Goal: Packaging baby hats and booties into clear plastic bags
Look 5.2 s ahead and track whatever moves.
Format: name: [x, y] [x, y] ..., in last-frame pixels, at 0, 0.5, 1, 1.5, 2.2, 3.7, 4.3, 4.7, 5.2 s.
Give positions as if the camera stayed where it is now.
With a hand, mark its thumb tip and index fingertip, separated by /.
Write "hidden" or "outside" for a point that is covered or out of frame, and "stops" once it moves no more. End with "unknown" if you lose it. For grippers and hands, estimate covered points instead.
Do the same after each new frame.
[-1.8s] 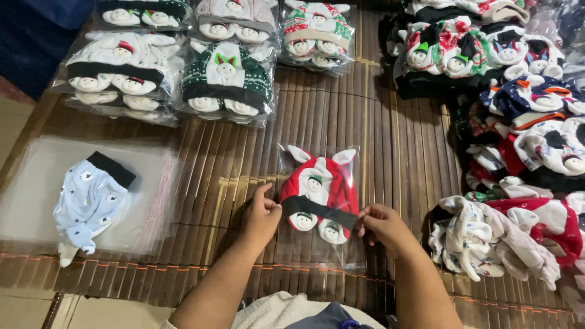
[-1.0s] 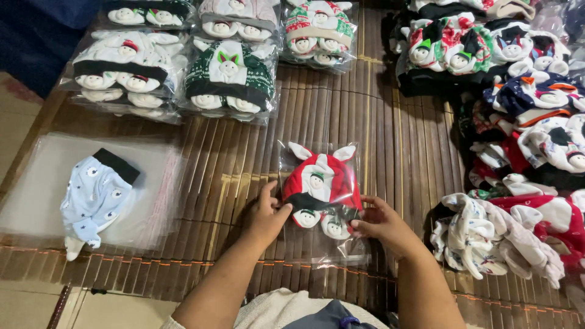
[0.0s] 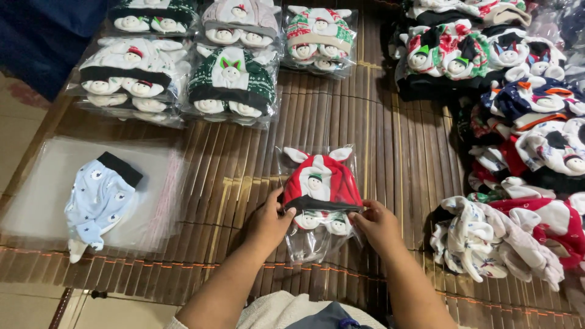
left hand: [292, 212]/[280, 190] [293, 213]/[283, 191] [293, 210]/[281, 191] [292, 213]/[281, 187] [289, 209]/[279, 187] [295, 191]/[294, 170] [318, 187]/[319, 156] [316, 187]/[318, 157] [321, 182]/[312, 154]
right hand: [349, 218]/[358, 205] [350, 225]/[355, 200] [349, 213]/[358, 202] [346, 232]/[354, 194] [341, 217]/[354, 197] [364, 190]/[367, 173] [323, 188]/[329, 160] [321, 188]/[327, 162] [329, 179]/[338, 159]

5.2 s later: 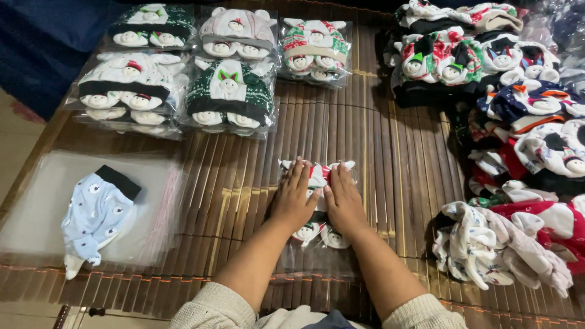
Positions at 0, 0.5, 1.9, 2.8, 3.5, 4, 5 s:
left hand: [318, 191]/[307, 163] [314, 190]/[305, 164] [275, 242]/[275, 241] [277, 242]/[277, 238] [275, 231]/[279, 230] [277, 226]/[279, 225] [284, 234]/[279, 232]
right hand: [325, 188]/[333, 167] [329, 188]/[335, 166] [357, 244]/[357, 243] [363, 248]/[362, 244] [367, 237]/[365, 235] [369, 236]/[370, 230] [369, 233]/[373, 235]

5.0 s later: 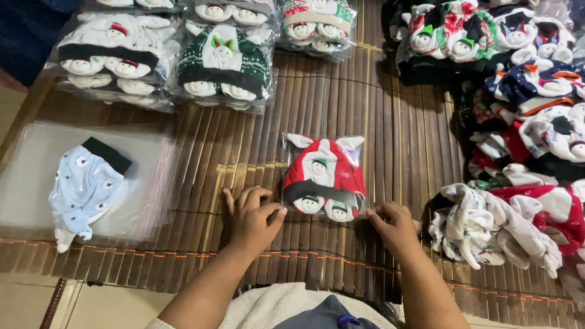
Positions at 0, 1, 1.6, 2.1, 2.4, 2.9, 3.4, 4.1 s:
red hat and booties set in clear bag: [323, 178] [325, 185] stops
left hand: [284, 212]/[278, 209] [280, 190]/[276, 191] [284, 176]/[280, 176] [323, 166]/[320, 140] [326, 171]/[335, 142] [326, 173]/[333, 145] [324, 172]/[331, 146] [323, 173]/[326, 141]
right hand: [368, 213]/[373, 215] [373, 206]/[373, 213] [368, 185]/[369, 193] [339, 171]/[351, 148] [330, 172]/[338, 147] stops

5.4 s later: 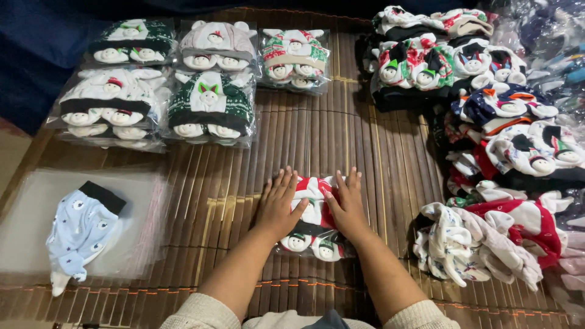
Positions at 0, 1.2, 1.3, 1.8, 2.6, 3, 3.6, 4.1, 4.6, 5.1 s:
red hat and booties set in clear bag: [313, 216] [303, 216] [303, 214] [306, 216] [300, 200] [313, 211] [313, 177] [329, 75] [302, 48] [294, 47]
left hand: [307, 201]/[296, 172] [251, 234]/[243, 234] [254, 238]/[246, 240] [272, 230]/[280, 227] [271, 214]/[271, 194] [279, 230]/[279, 207] [278, 205]/[264, 177] [270, 189]/[260, 163] stops
right hand: [327, 195]/[337, 172] [304, 261]/[296, 220] [305, 260]/[296, 217] [303, 263]/[300, 223] [369, 225]/[339, 262] [352, 230]/[341, 225] [346, 196]/[346, 180] [355, 84]/[355, 74] [322, 49]/[323, 45] [290, 59]/[295, 38]

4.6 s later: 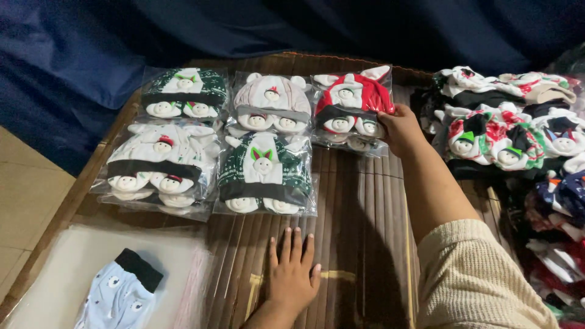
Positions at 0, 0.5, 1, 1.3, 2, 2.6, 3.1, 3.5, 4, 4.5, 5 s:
white patterned hat with black brim: outside outside outside outside outside outside outside outside [453, 300] [382, 303] [364, 314]
left hand: [318, 267]/[309, 234] [318, 266]/[309, 234] [316, 264]/[308, 236] [314, 261]/[306, 233] outside/[464, 311] outside outside/[493, 327] outside/[513, 325] [429, 315]/[421, 304] outside/[346, 283] outside/[344, 306]
right hand: [381, 113]/[382, 107] [349, 124]/[356, 103] [354, 135]/[360, 110] [400, 269]/[405, 225] outside outside outside outside [469, 320]/[488, 300] [404, 310]/[401, 275] [398, 318]/[358, 287]

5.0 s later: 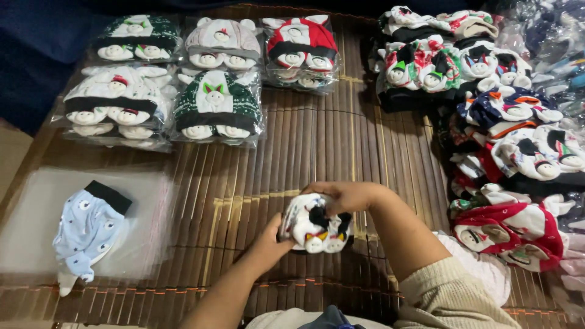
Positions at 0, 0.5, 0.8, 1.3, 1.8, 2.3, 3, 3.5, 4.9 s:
white patterned hat with black brim: [313, 224] [304, 204] [303, 197] [306, 210] [306, 210] [306, 204] [330, 200] [316, 188] [310, 196]
white bootie with black cuff: [313, 228] [293, 193] [289, 191] [272, 183] [252, 192] stops
white bootie with black cuff: [336, 231] [317, 193] [316, 192] [344, 193] [377, 192] [384, 194] stops
left hand: [295, 244]/[295, 219] [282, 212]/[270, 191] [297, 220]/[299, 189] [259, 195]/[255, 176] [253, 223]/[262, 202] [287, 228]/[292, 213] [277, 205]/[279, 192] [275, 205]/[280, 189] [310, 234]/[321, 222]
right hand: [334, 214]/[302, 197] [319, 191]/[313, 159] [321, 229]/[315, 191] [356, 201]/[355, 180] [374, 220]/[371, 202] [338, 222]/[333, 210] [392, 189]/[369, 179] [366, 207]/[351, 190] [312, 209]/[310, 183]

